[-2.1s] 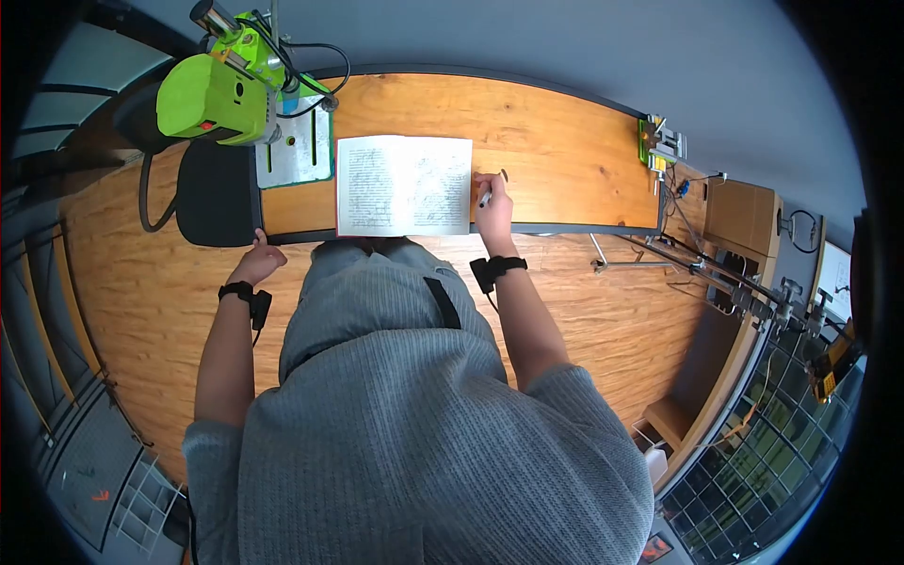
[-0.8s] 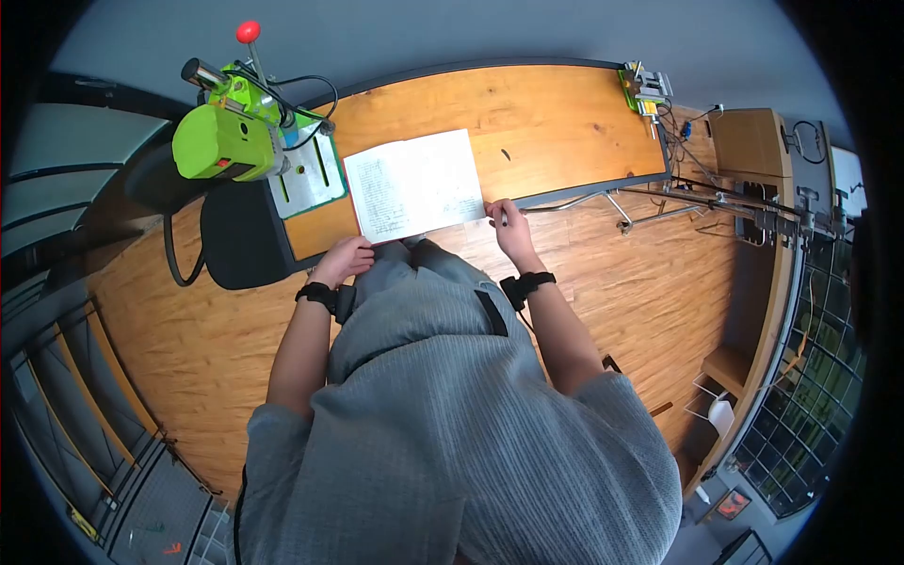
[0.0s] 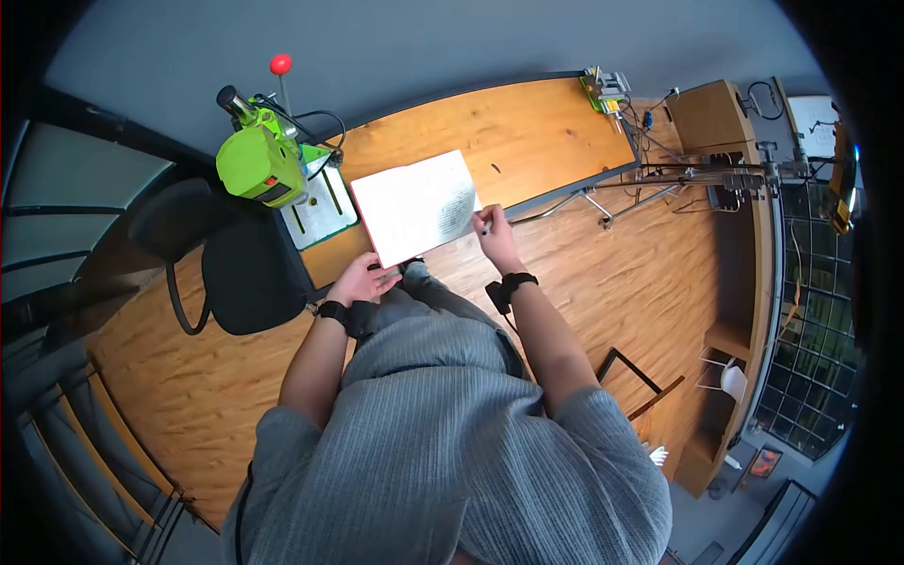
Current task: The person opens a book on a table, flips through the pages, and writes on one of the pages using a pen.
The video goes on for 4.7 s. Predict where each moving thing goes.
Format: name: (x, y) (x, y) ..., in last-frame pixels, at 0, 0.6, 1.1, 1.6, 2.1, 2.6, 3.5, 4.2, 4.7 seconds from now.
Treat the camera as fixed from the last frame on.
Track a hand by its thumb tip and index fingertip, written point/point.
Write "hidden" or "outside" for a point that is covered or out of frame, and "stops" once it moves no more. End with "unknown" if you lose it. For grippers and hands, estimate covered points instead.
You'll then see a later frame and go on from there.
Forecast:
red-covered book: (415, 206) (417, 207) (427, 204) (447, 191) (438, 191) (425, 202) stops
black and white pen: (486, 227) (471, 234) (445, 200) (453, 195) (433, 195) (487, 199) (449, 217) (473, 204) (463, 202)
left hand: (377, 253)/(388, 257) (390, 248)/(393, 245) (415, 236)/(414, 228) (426, 206)/(426, 210) (411, 213)/(417, 221) (400, 225)/(395, 222) (391, 224)/(394, 207) (394, 231)/(397, 220) (401, 230)/(407, 224)
right hand: (472, 217)/(482, 216) (464, 219)/(467, 217) (431, 228)/(440, 208) (443, 227)/(446, 196) (424, 235)/(431, 200) (466, 200)/(486, 186) (440, 223)/(436, 215) (453, 203)/(453, 201) (448, 198)/(448, 195)

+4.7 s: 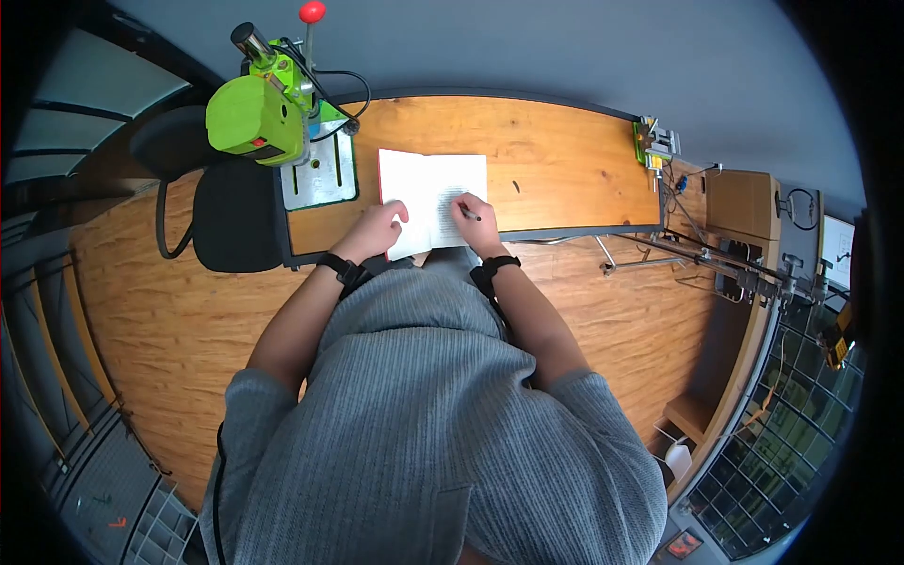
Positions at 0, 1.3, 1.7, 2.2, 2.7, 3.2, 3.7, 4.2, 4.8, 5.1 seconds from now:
black and white pen: (470, 213) (475, 212) (483, 210) (487, 206) (485, 207) (487, 208) (495, 210) stops
right hand: (456, 204)/(457, 201) (457, 207)/(459, 208) (463, 197)/(465, 192) (467, 196)/(470, 198) (470, 197)/(472, 197) (471, 203)/(472, 203) stops

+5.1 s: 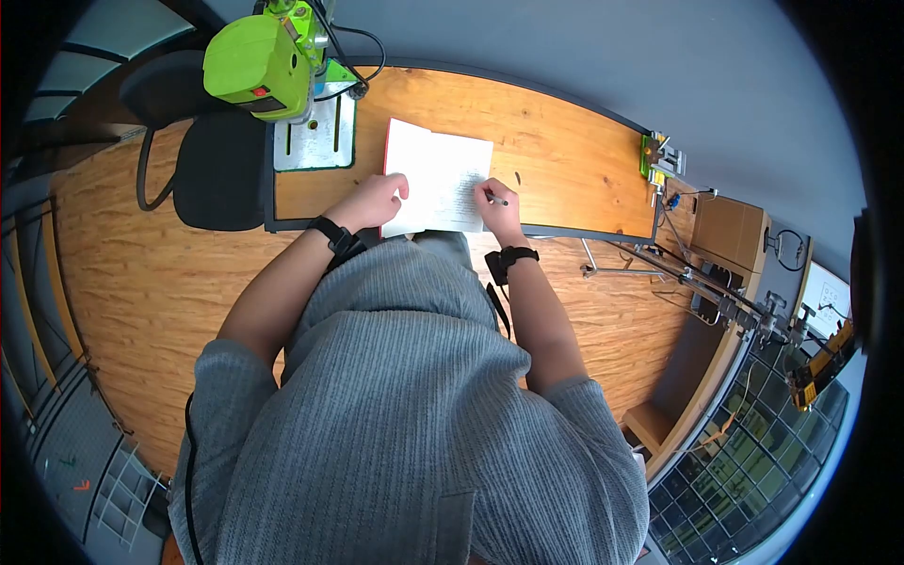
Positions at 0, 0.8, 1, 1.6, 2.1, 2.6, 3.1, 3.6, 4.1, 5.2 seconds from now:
black and white pen: (494, 198) (503, 195) (504, 195) (502, 220) (499, 212) (496, 211) (504, 214) (502, 211) (508, 209) (498, 223)
right hand: (477, 189)/(478, 189) (486, 185)/(487, 188) (489, 183)/(490, 186) (481, 205)/(481, 208) (485, 197)/(487, 198) (478, 201)/(479, 201) (484, 201)/(486, 204) (484, 199)/(487, 202) (490, 196)/(494, 201) (480, 210)/(481, 210)

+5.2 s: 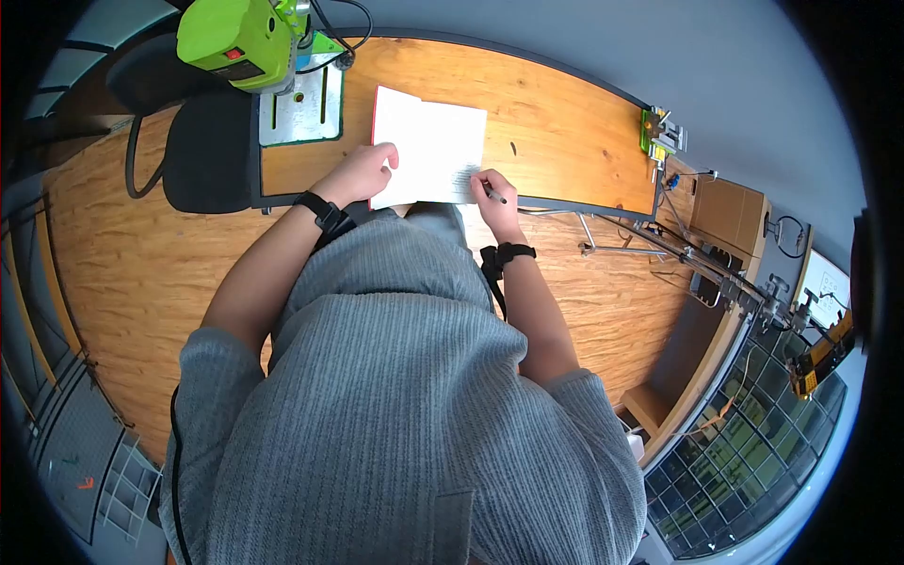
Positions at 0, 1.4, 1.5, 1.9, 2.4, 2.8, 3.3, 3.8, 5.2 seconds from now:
black and white pen: (493, 194) (495, 191) (493, 194) (491, 213) (482, 202) (483, 201) (489, 203) stops
right hand: (474, 180)/(476, 180) (478, 181)/(481, 183) (478, 182)/(480, 185) (465, 200)/(466, 201) (463, 193)/(465, 192) (464, 190)/(466, 189) (472, 190)/(473, 191) (473, 190)/(477, 192) (476, 180)/(468, 180)

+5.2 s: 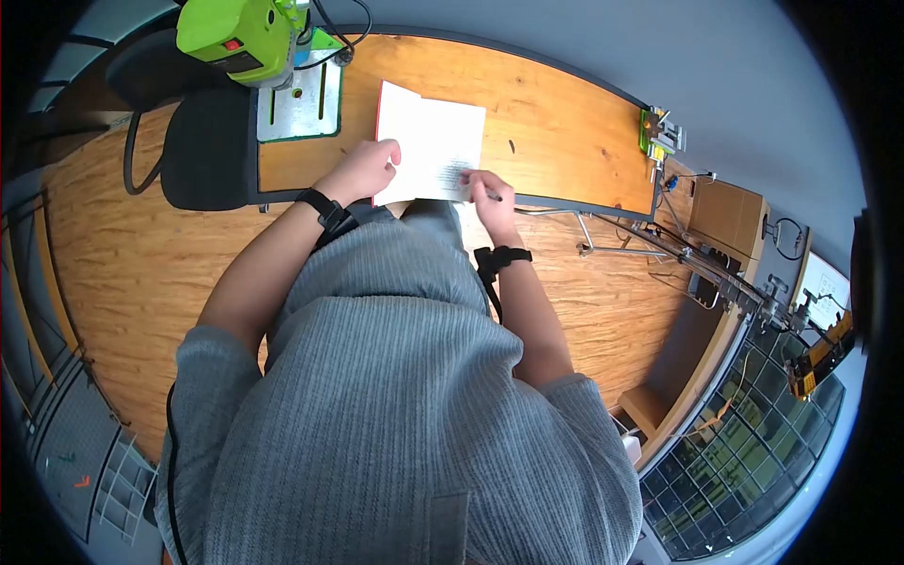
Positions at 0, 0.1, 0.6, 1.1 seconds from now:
black and white pen: (490, 194) (473, 192) (449, 183) (449, 185)
right hand: (473, 177)/(465, 177) (460, 180)/(451, 181) (437, 175)/(435, 171) (438, 176)/(436, 175)

